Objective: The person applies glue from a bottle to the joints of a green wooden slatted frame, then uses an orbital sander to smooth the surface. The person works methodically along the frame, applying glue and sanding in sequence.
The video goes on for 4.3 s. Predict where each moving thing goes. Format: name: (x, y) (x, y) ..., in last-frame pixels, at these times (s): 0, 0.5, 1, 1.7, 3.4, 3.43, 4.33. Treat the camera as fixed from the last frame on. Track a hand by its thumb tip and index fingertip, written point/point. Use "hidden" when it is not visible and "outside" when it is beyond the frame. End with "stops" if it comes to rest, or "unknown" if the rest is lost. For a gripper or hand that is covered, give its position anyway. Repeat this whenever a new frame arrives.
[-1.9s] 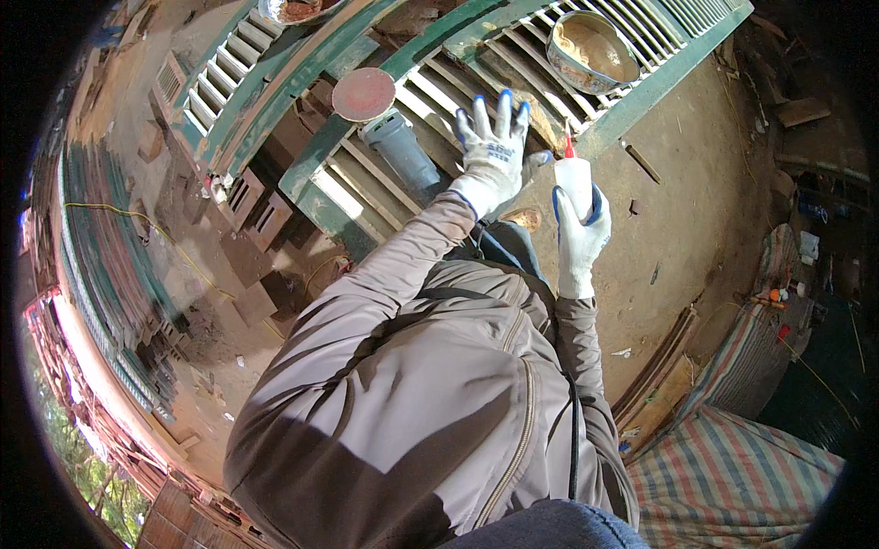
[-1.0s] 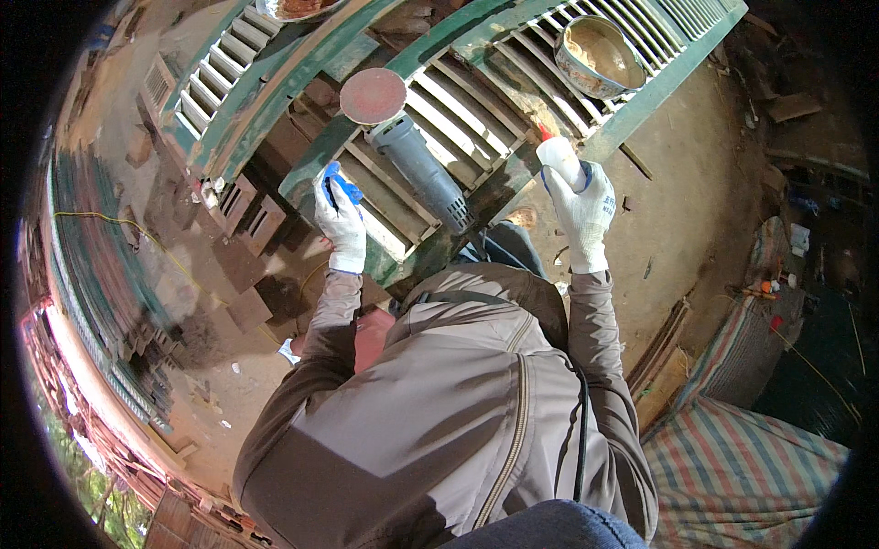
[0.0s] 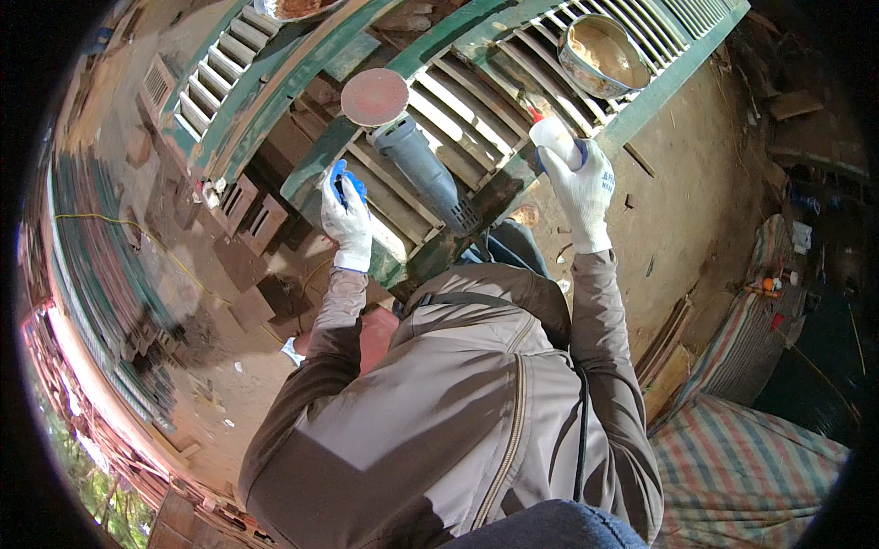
white glue bottle with red nozzle: (554, 140) (568, 167) (576, 179) (569, 166) (585, 197) (584, 196) (581, 186)
right hand: (543, 152)/(569, 149) (557, 178)/(581, 178) (565, 190)/(586, 191) (560, 177)/(582, 178) (574, 208)/(598, 209) (574, 207)/(596, 208) (571, 197)/(592, 201)

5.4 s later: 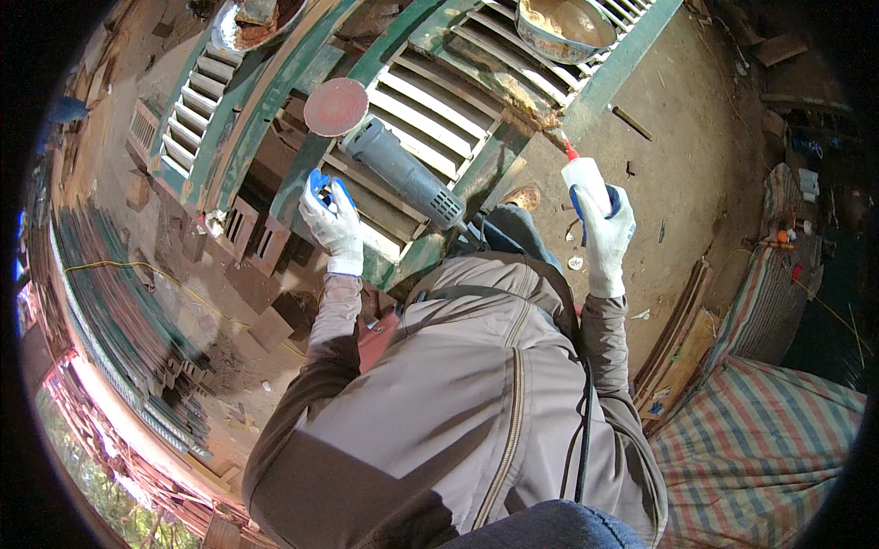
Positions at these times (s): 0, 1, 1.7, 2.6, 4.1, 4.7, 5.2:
white glue bottle with red nozzle: (584, 181) (569, 169) (542, 143) (522, 125) (703, 165) (716, 115) (733, 76)
round metal tin of sawdust filler: (566, 26) (566, 26) (566, 26) (566, 26) (569, 22) outside outside
left hand: (335, 181)/(313, 171) (336, 178)/(315, 168) (337, 179)/(316, 169) (339, 178)/(320, 168) (503, 33)/(456, 26) (520, 13)/(491, 1) outside
right hand: (578, 191)/(593, 190) (562, 182)/(578, 173) (535, 155)/(555, 151) (514, 136)/(535, 132) (699, 174)/(708, 164) (715, 121)/(720, 116) (731, 79)/(737, 80)

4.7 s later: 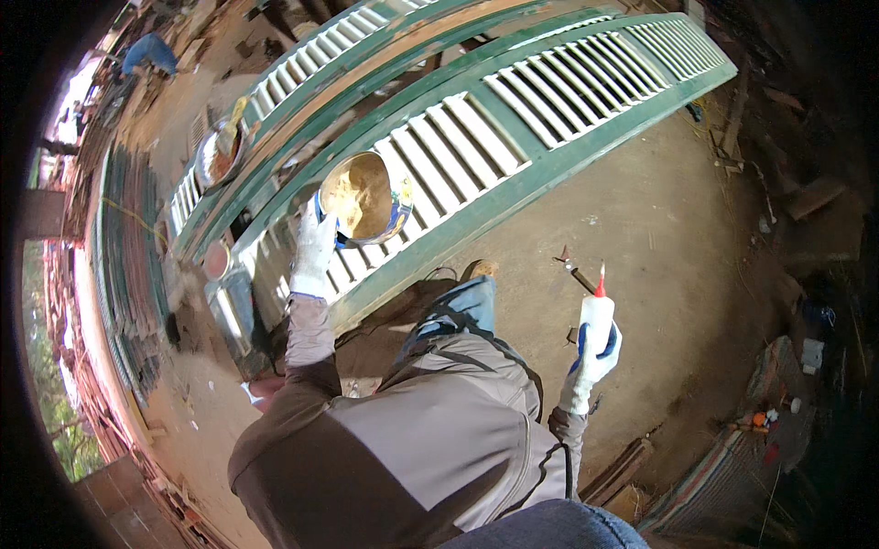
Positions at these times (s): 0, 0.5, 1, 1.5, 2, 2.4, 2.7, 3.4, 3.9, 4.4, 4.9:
white glue bottle with red nozzle: (596, 317) (658, 260) (745, 213) (772, 143) (749, 74) (744, 63) (748, 64) (747, 74) stops
round metal tin of sawdust filler: (364, 198) (592, 97) (716, 75) (714, 37) (720, 37) stops
left hand: (336, 208)/(328, 190) (535, 105)/(524, 83) (673, 66)/(660, 54) (677, 44)/(659, 30) (675, 54)/(664, 40) (659, 43)/(652, 37) (662, 39)/(653, 33) (710, 67)/(706, 60) (724, 80)/(711, 58) (724, 80)/(708, 58) (733, 88)/(718, 64)
right hand: (585, 326)/(607, 317) (648, 266)/(667, 264) (741, 214)/(749, 217) (772, 145)/(775, 148) (749, 77)/(751, 75) (744, 68)/(746, 62) (747, 70)/(751, 61) (748, 81)/(749, 71) stops

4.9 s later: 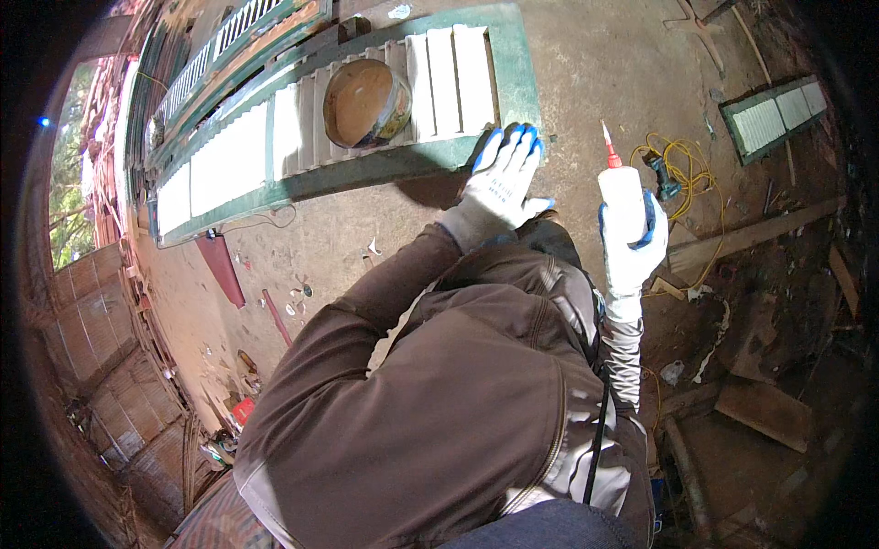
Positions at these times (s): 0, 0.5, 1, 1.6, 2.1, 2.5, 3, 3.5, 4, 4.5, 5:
white glue bottle with red nozzle: (621, 196) (621, 193) (626, 187) (629, 195) (627, 199) (630, 196) (624, 193) (618, 190) (597, 192) (581, 189) (598, 190)
left hand: (548, 197)/(532, 136) (538, 205)/(532, 151) (388, 83)/(379, 75) (484, 107)/(481, 92) (531, 155)/(526, 113) (535, 182)/(528, 127) (539, 192)/(515, 132) (545, 183)/(520, 118) (549, 226)/(532, 162) (488, 211)/(466, 169) (474, 207)/(455, 176)
right hand: (601, 209)/(644, 193) (603, 208)/(645, 190) (609, 204)/(647, 186) (612, 209)/(650, 196) (611, 210)/(648, 197) (611, 208)/(650, 195) (606, 207)/(644, 192) (601, 206)/(640, 188) (583, 209)/(614, 191) (571, 209)/(602, 195) (587, 205)/(616, 201)

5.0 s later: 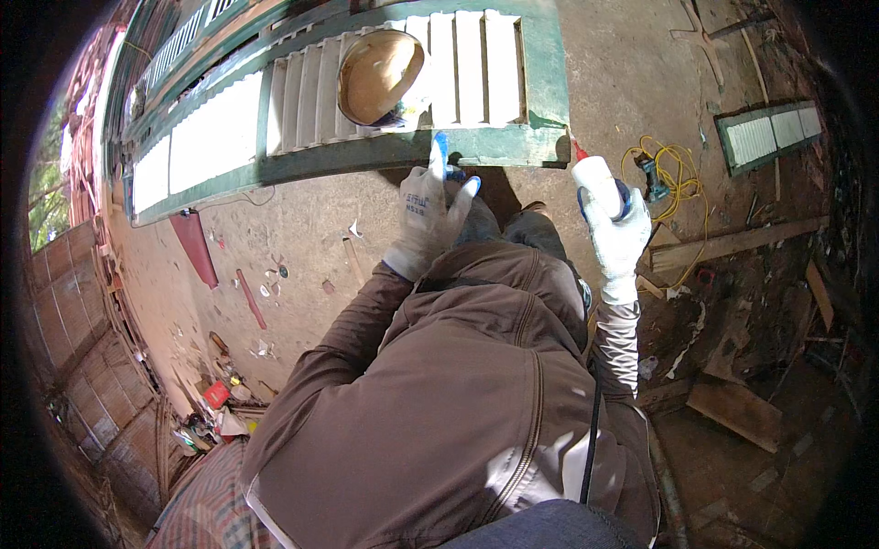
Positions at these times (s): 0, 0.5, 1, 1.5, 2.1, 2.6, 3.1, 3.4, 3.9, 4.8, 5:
white glue bottle with red nozzle: (595, 181) (580, 179) (590, 180) (589, 182) (621, 191) (631, 205) (650, 212) (654, 197) (653, 184) (620, 127) (599, 83)
left hand: (469, 188)/(454, 155) (472, 188)/(442, 143) (452, 177)/(430, 141) (373, 107)/(368, 90) (404, 66)/(401, 52) (424, 47)/(419, 25) (536, 40)/(528, 23) (538, 48)/(518, 10) (559, 80)/(545, 34) (562, 68)/(542, 24) (549, 97)/(524, 53)
right hand: (583, 194)/(610, 194) (568, 193)/(598, 190) (578, 194)/(604, 187) (580, 193)/(603, 188) (614, 201)/(630, 200) (623, 213)/(640, 211) (642, 218)/(658, 217) (645, 205)/(663, 203) (642, 191)/(662, 187) (613, 138)/(633, 131) (594, 91)/(610, 87)

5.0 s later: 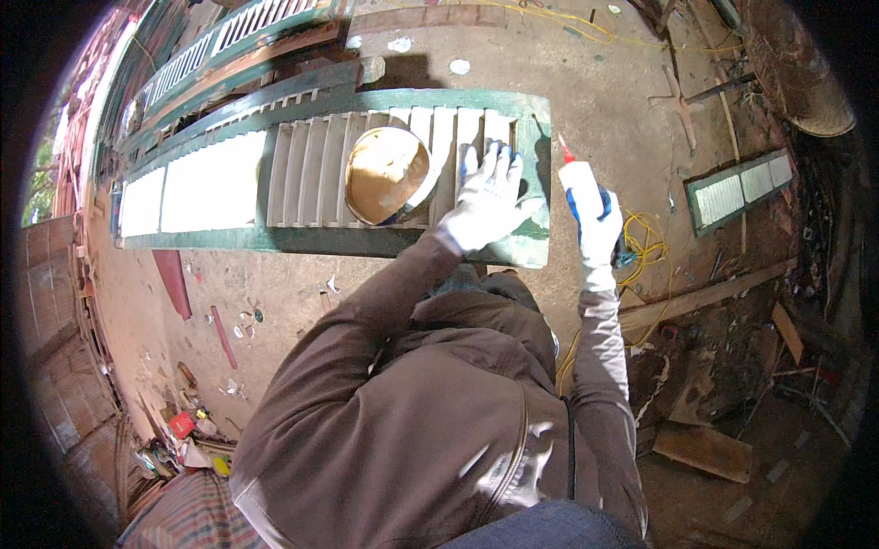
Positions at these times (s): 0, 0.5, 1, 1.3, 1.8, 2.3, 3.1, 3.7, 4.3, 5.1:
white glue bottle with red nozzle: (580, 185) (558, 153) (577, 158) (578, 160) (551, 138) (455, 133) (392, 162) (398, 149) (407, 149) (256, 278)
round metal tin of sawdust filler: (390, 176) (390, 176) (390, 176) (390, 176) (390, 176) (395, 173) (394, 181) (397, 176) (413, 169) (283, 280)
left hand: (534, 200)/(515, 153) (475, 246)/(473, 206) (471, 241)/(472, 207) (457, 247)/(462, 218) (359, 215)/(358, 193) (355, 200)/(334, 185) (380, 217)/(349, 178) (377, 207)/(352, 166) (376, 192)/(368, 167) (284, 318)/(275, 298)
right hand: (574, 194)/(589, 188) (552, 162)/(572, 159) (572, 167)/(590, 164) (575, 167)/(592, 166) (536, 157)/(568, 132) (441, 161)/(475, 119) (385, 189)/(415, 155) (384, 175)/(422, 143) (506, 281)/(551, 269) (452, 241)/(466, 256)

